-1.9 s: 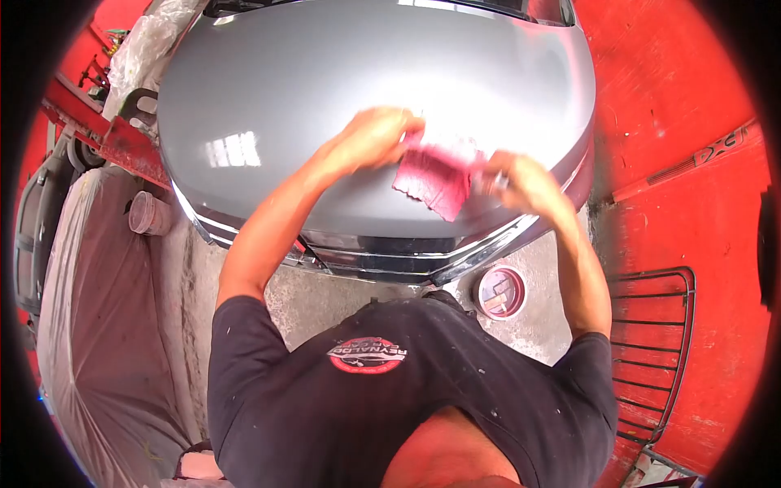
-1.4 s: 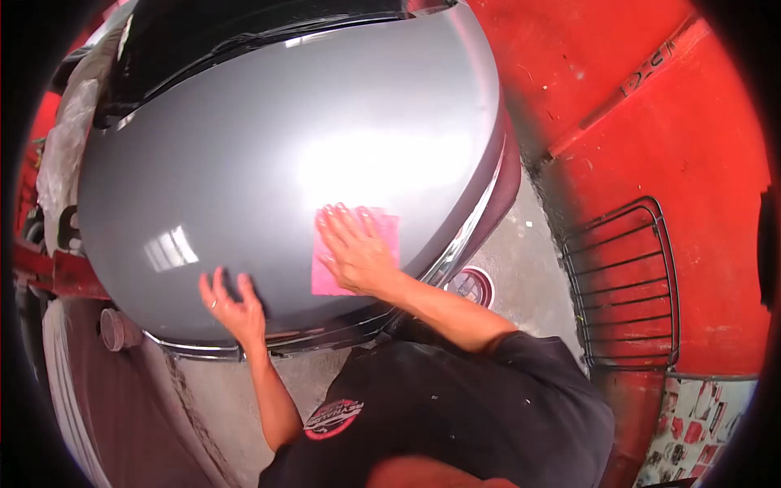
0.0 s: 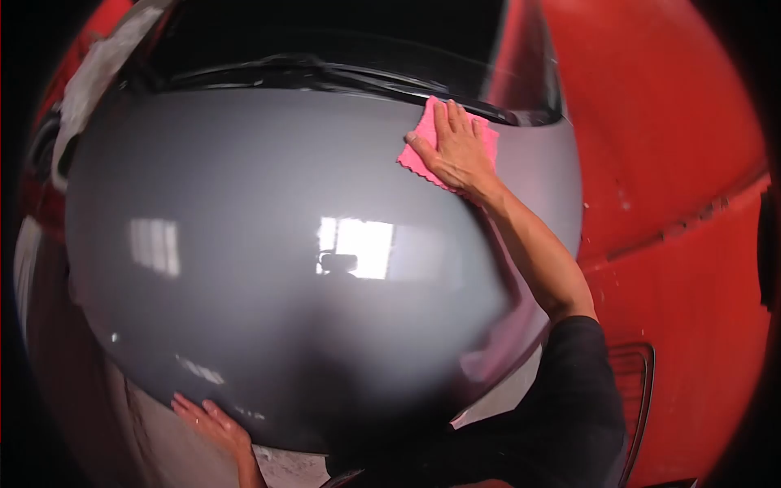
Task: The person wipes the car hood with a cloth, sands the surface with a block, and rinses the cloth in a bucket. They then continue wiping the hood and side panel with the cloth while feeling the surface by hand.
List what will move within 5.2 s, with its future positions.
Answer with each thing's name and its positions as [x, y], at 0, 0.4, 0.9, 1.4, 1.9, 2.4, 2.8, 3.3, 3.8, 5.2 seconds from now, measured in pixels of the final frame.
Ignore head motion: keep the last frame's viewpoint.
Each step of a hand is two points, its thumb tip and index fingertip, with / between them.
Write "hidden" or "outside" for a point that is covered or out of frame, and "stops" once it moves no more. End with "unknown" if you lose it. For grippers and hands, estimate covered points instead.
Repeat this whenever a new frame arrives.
pink cloth: [449, 146] [243, 118] [191, 237] [561, 145] [575, 171] [551, 283] [432, 426] [524, 317] [202, 379] [553, 240]
left hand: [205, 400]/[176, 391] [205, 402]/[176, 392] [204, 396]/[175, 388] [198, 395]/[172, 386] [198, 398]/[174, 388] [205, 389]/[175, 386] [150, 377]/[128, 363] [135, 365]/[120, 360] [139, 369]/[120, 356] [150, 370]/[123, 344]
right hand: [410, 136]/[442, 101] [201, 131]/[232, 81] [167, 265]/[155, 219] [552, 126]/[564, 120] [576, 148]/[567, 156] [562, 266]/[579, 265] [409, 414]/[462, 409] [516, 301]/[554, 285] [185, 401]/[166, 360] [543, 215]/[558, 211]

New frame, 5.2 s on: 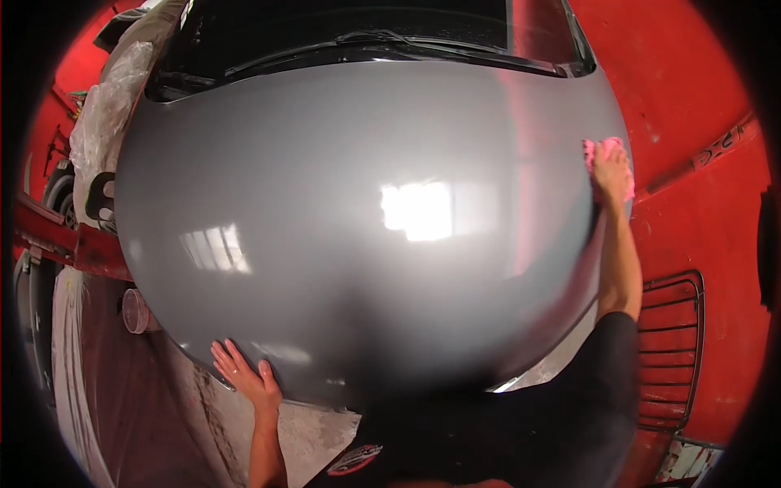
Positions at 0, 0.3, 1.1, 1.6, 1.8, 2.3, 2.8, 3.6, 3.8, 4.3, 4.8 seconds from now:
pink cloth: [608, 167] [408, 79] [293, 232] [480, 222] [303, 338] [559, 336] [302, 378] [173, 318] [153, 301] [495, 330] [167, 295]
left hand: [261, 356]/[226, 337] [264, 357]/[225, 337] [260, 355]/[225, 335] [261, 351]/[227, 333] [254, 351]/[228, 332] [255, 349]/[227, 333] [240, 392]/[216, 373] [181, 308]/[156, 300] [158, 294]/[139, 301] [517, 352]/[517, 323] [164, 266]/[151, 290]
right hand: [596, 147]/[607, 143] [380, 73]/[391, 51] [290, 258]/[278, 216] [443, 228]/[461, 185] [290, 363]/[273, 319] [532, 353]/[548, 323] [297, 402]/[267, 379] [531, 329]/[552, 298] [531, 330]/[551, 299] [537, 333]/[553, 301] [541, 324]/[561, 294]

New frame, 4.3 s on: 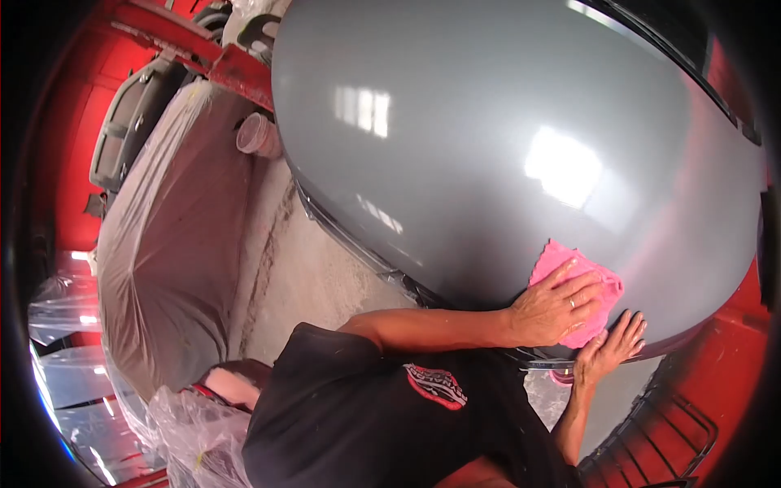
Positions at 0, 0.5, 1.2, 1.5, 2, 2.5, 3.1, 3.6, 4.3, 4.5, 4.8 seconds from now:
pink cloth: [576, 292] [299, 108] [396, 20] outside [710, 165] outside outside [340, 2] [384, 100] [318, 30] [313, 89]
left hand: [579, 328]/[597, 298] [310, 83]/[285, 100] outside outside [724, 194]/[726, 150] outside outside outside [394, 116]/[419, 89] [329, 27]/[319, 7] [327, 98]/[320, 66]
right hand: [604, 328]/[634, 310] [611, 325]/[643, 309] [614, 326]/[642, 310] [612, 328]/[641, 310] [615, 326]/[640, 312] [561, 318]/[597, 334] [507, 300]/[540, 318] [499, 291]/[536, 313] [516, 288]/[548, 301] [518, 297]/[549, 307] [520, 293]/[552, 310]

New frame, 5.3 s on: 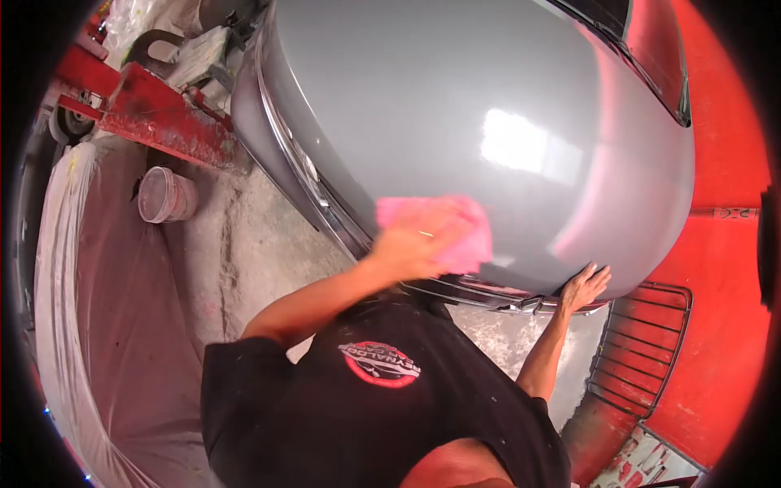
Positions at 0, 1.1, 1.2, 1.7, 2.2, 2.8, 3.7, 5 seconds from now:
pink cloth: [439, 232] [582, 239] [583, 240] [580, 245] [561, 251] [570, 252] [568, 251] [573, 259]
left hand: [453, 260]/[464, 220] [589, 271]/[603, 234] [589, 270]/[605, 234] [419, 160]/[416, 135] [320, 52]/[317, 17] [312, 53]/[320, 27] [311, 50]/[315, 27] [299, 39]/[284, 10]
right hand: [592, 261]/[608, 262] [588, 263]/[605, 264] [589, 264]/[605, 263] [601, 241]/[621, 234] [575, 234]/[598, 245] [588, 238]/[606, 250] [588, 237]/[605, 247] [586, 244]/[599, 256]

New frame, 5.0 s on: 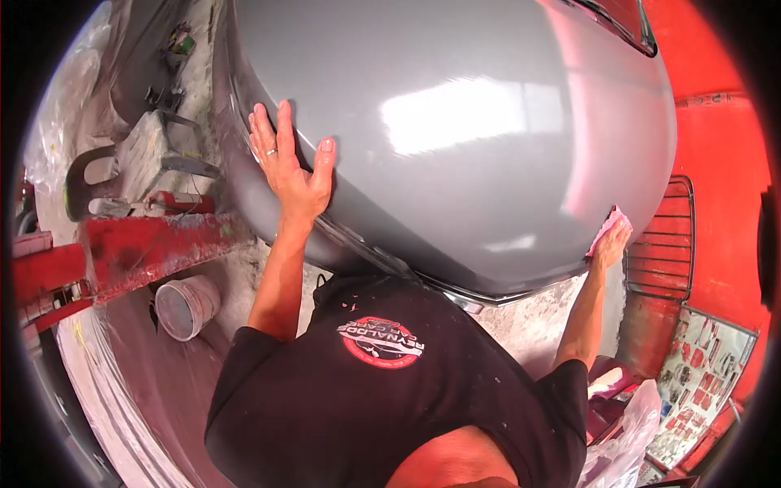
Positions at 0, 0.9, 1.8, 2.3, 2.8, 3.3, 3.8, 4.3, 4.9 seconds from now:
pink cloth: [609, 229] [604, 230] [607, 231] [607, 231] [606, 230] [474, 223] [455, 215] [353, 129] outside
right hand: [619, 218]/[626, 219] [614, 218]/[625, 221] [617, 219]/[628, 220] [618, 221]/[629, 222] [617, 219]/[627, 222] [453, 224]/[482, 184] [420, 228]/[440, 176] [307, 163]/[344, 107] outside

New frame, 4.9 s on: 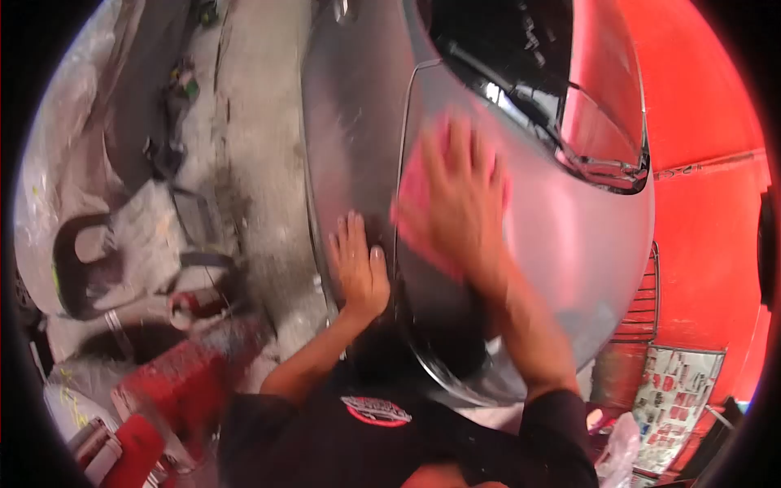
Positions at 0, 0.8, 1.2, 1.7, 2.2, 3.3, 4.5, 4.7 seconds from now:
pink cloth: [449, 195] [492, 364] [515, 376] stops
left hand: [375, 246]/[358, 214] [365, 246]/[351, 219] [379, 251]/[364, 223] [381, 275]/[397, 252] [425, 353]/[437, 342] [412, 263]/[387, 235] [396, 234]/[348, 208] [357, 260]/[334, 231]
right hand: [406, 190]/[432, 117] [470, 373]/[494, 343] [501, 380]/[534, 352] [499, 382]/[533, 353] [501, 378]/[535, 353] [499, 381]/[534, 354] stops

